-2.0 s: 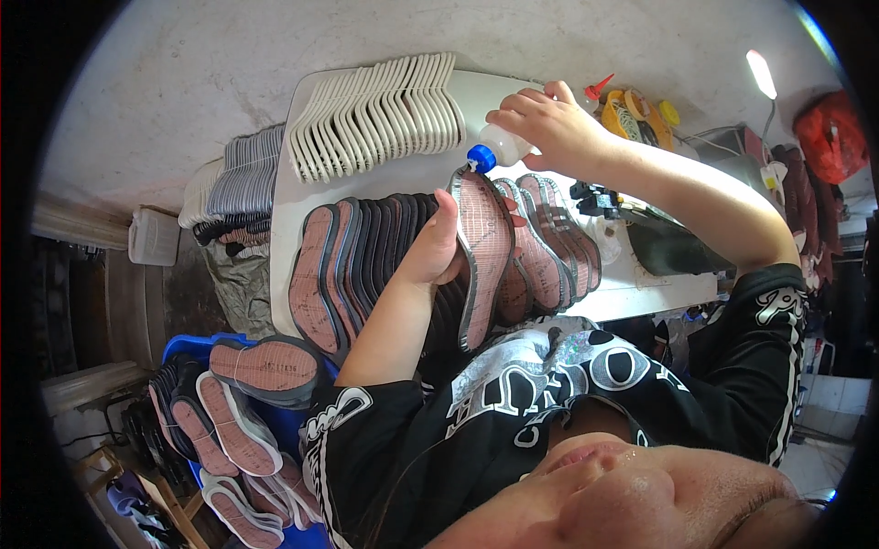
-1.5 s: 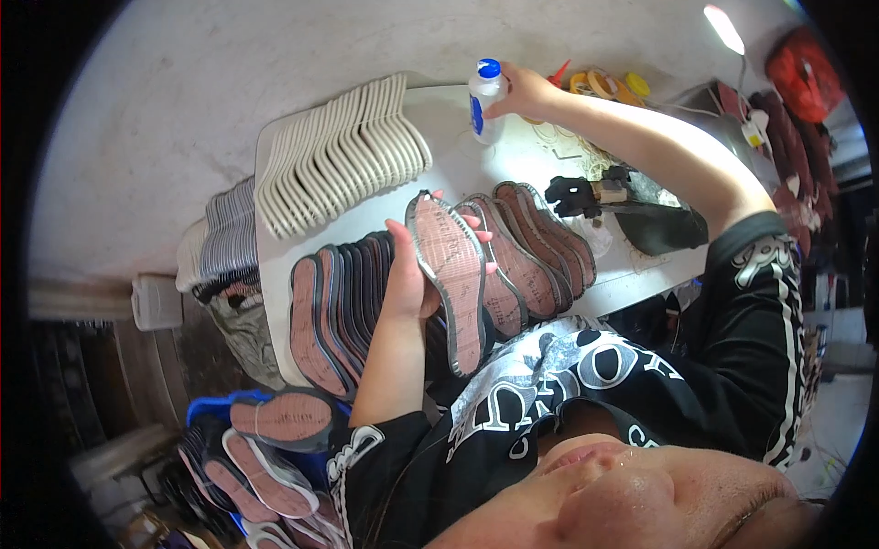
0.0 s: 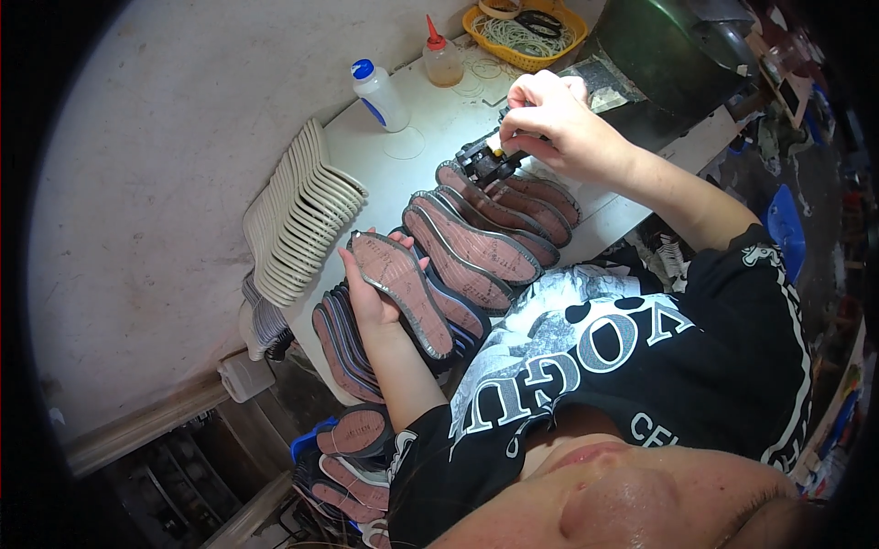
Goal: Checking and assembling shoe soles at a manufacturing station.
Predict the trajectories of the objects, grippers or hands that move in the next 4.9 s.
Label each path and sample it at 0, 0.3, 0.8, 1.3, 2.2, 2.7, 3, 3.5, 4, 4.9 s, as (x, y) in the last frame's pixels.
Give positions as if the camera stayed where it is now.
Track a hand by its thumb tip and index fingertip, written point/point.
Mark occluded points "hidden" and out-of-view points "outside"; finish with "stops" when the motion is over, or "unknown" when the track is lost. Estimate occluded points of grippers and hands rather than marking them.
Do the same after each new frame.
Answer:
small scrap of cream tape: hidden hidden hidden hidden (561, 148) (551, 170) (573, 194) hidden hidden hidden
right hand: (515, 147)/(512, 141) (506, 141)/(507, 138) (513, 145)/(507, 135) (525, 139)/(522, 137) (579, 145)/(584, 139) (551, 156)/(559, 148) (570, 190)/(579, 181) (567, 175)/(569, 170) (573, 182)/(569, 167) (541, 148)/(526, 129)

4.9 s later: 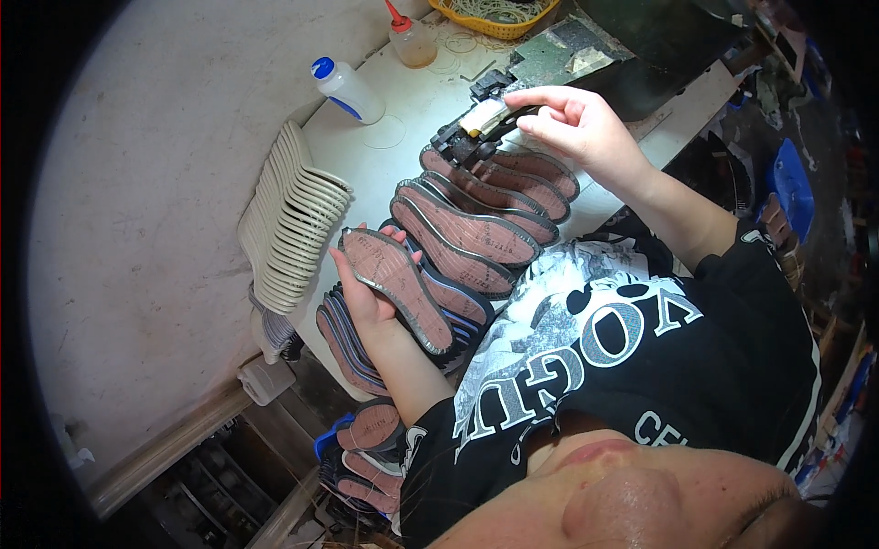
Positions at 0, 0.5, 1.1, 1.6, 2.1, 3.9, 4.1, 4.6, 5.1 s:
small scrap of stained cream tape: (503, 106) (503, 106) (506, 103) (499, 109) (490, 109) (519, 99) (548, 106) (569, 121) (567, 145)
right hand: (522, 123)/(505, 103) (508, 106)/(513, 108) (512, 121)/(520, 113) (508, 111)/(513, 111) (495, 115)/(504, 118) (541, 101)/(537, 110) (575, 103)/(570, 114) (587, 119)/(585, 131) (572, 147)/(574, 144)

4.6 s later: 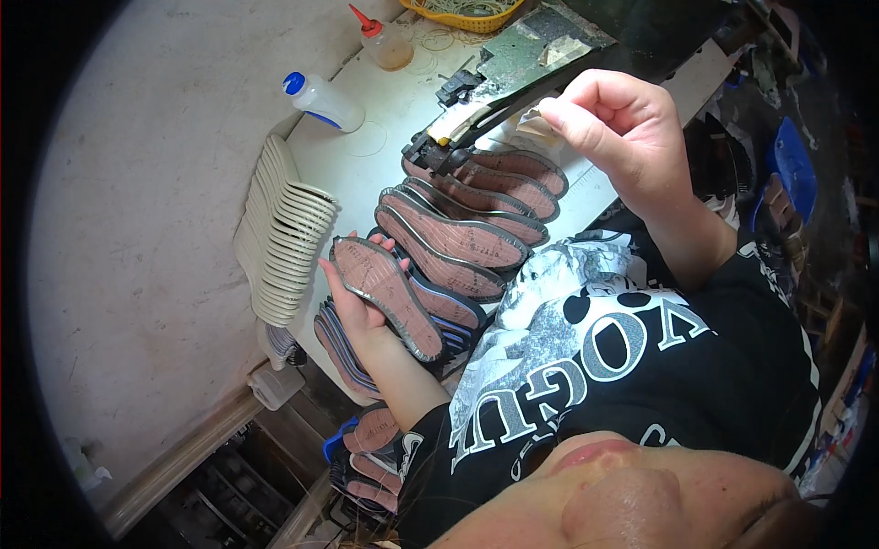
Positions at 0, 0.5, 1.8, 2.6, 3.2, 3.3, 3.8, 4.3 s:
pink shoe insole with dark edging: (385, 292) (385, 291) (381, 290) (426, 302) (448, 279) (447, 279) (454, 285) (440, 275)
small scrap of stained cream tape: (534, 122) (553, 138) hidden hidden hidden hidden hidden hidden
left hand: (317, 262)/(357, 234) (316, 262)/(356, 233) (316, 279)/(351, 230) (403, 277)/(411, 258) (437, 264)/(434, 253) (434, 265)/(433, 254) (436, 265)/(440, 255) (383, 235)/(394, 216)
right hand: (553, 118)/(554, 130) (558, 140)/(560, 135) (488, 215)/(493, 215) (423, 245)/(426, 256) (446, 249)/(444, 231) (447, 246)/(445, 234) (456, 251)/(450, 246) (460, 311)/(462, 298)

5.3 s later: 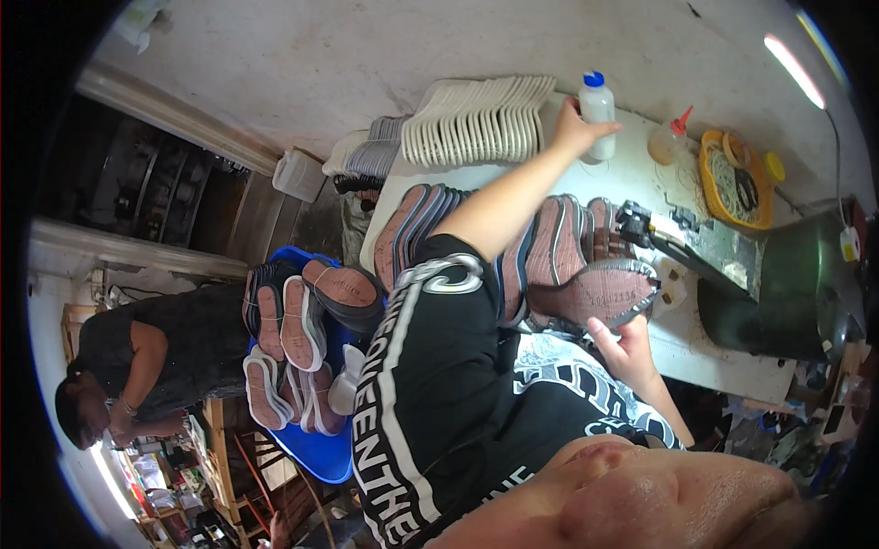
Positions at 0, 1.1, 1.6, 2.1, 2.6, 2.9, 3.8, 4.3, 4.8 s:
pink shoe insole with dark edging: (591, 295) (567, 307) (572, 304) (571, 306) (577, 303) (581, 296) (575, 288) (575, 297) (583, 298)
white glue bottle with blue cap: (596, 118) (586, 264) (589, 262) (586, 260) (575, 258) (550, 221) (585, 97) (599, 105) (599, 105)
left hand: (615, 129)/(583, 103) (556, 293)/(559, 240) (560, 289)/(558, 239) (558, 286)/(557, 237) (545, 288)/(561, 236) (534, 259)/(556, 207) (600, 115)/(574, 92) (611, 266)/(619, 253) (613, 261)/(622, 255)
right hand: (590, 326)/(587, 316) (574, 329)/(563, 324) (574, 329)/(563, 323) (572, 331)/(561, 325) (578, 330)/(566, 326) (583, 325)/(570, 321) stops

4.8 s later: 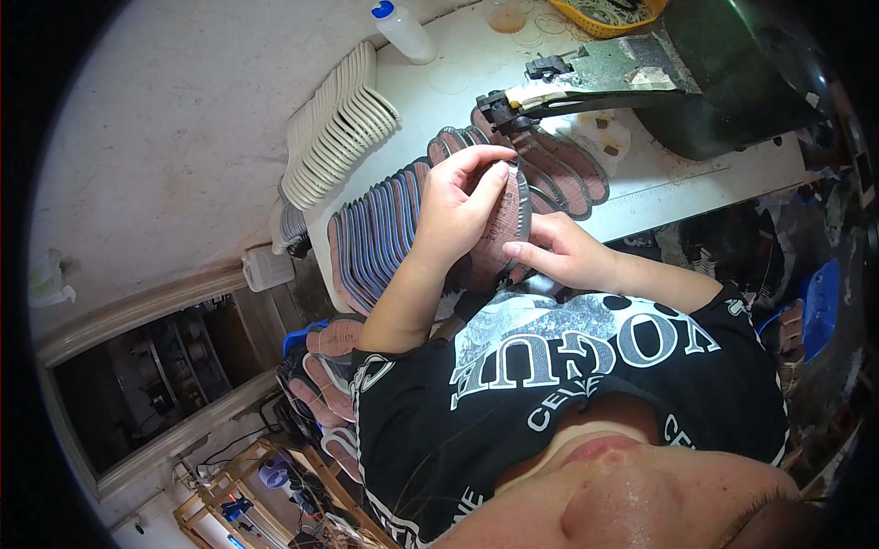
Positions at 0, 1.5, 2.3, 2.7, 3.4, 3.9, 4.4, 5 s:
pink shoe insole with dark edging: (500, 228) (501, 215) (498, 216) (502, 230) (515, 240) (521, 244) (527, 244) (534, 250)
left hand: (503, 171)/(511, 157) (457, 197)/(468, 187) (460, 195)/(462, 184) (492, 215)/(500, 190) (512, 232)/(508, 205) (525, 238)/(516, 212) (532, 246)/(526, 204) (533, 254)/(547, 214)
right hand: (510, 252)/(500, 251) (522, 232)/(502, 228) (518, 241)/(503, 236) (567, 207)/(535, 248) (553, 200)/(549, 217) (556, 200)/(554, 218) (565, 214)/(565, 226) (561, 215)/(569, 223)

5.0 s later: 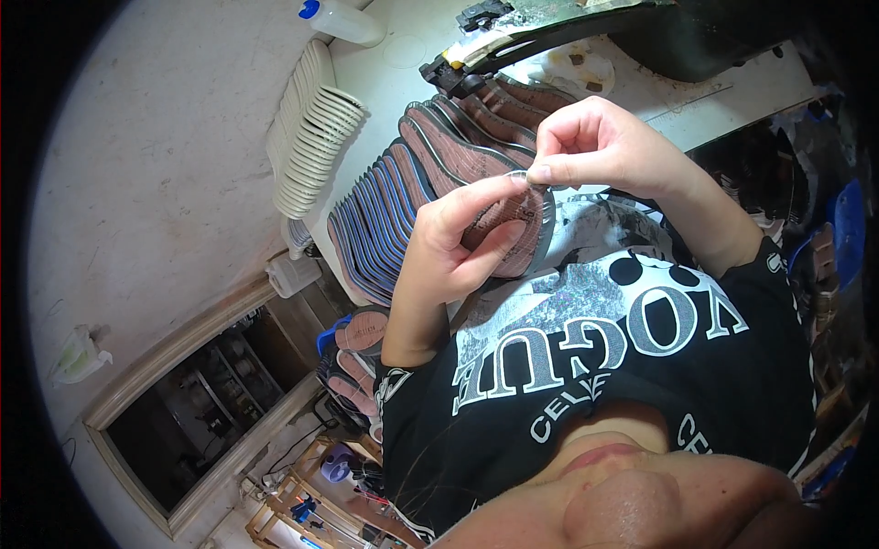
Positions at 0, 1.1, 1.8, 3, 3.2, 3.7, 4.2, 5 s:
pink shoe insole with dark edging: (514, 226) (504, 250) (506, 234) (491, 197) (471, 226) (402, 154) (439, 119) (424, 166)
left hand: (516, 229)/(520, 183) (503, 247)/(511, 214) (505, 232)/(508, 194) (488, 203)/(476, 182) (448, 218)/(444, 200) (335, 216)/(341, 212) (376, 188)/(372, 188) (365, 209)/(368, 215)
right hand: (537, 181)/(550, 187) (540, 216)/(540, 222) (539, 203)/(541, 204) (515, 142)/(509, 166) (518, 192)/(526, 215) (521, 139)/(516, 162) (500, 134)/(492, 142) (475, 224)/(449, 216)

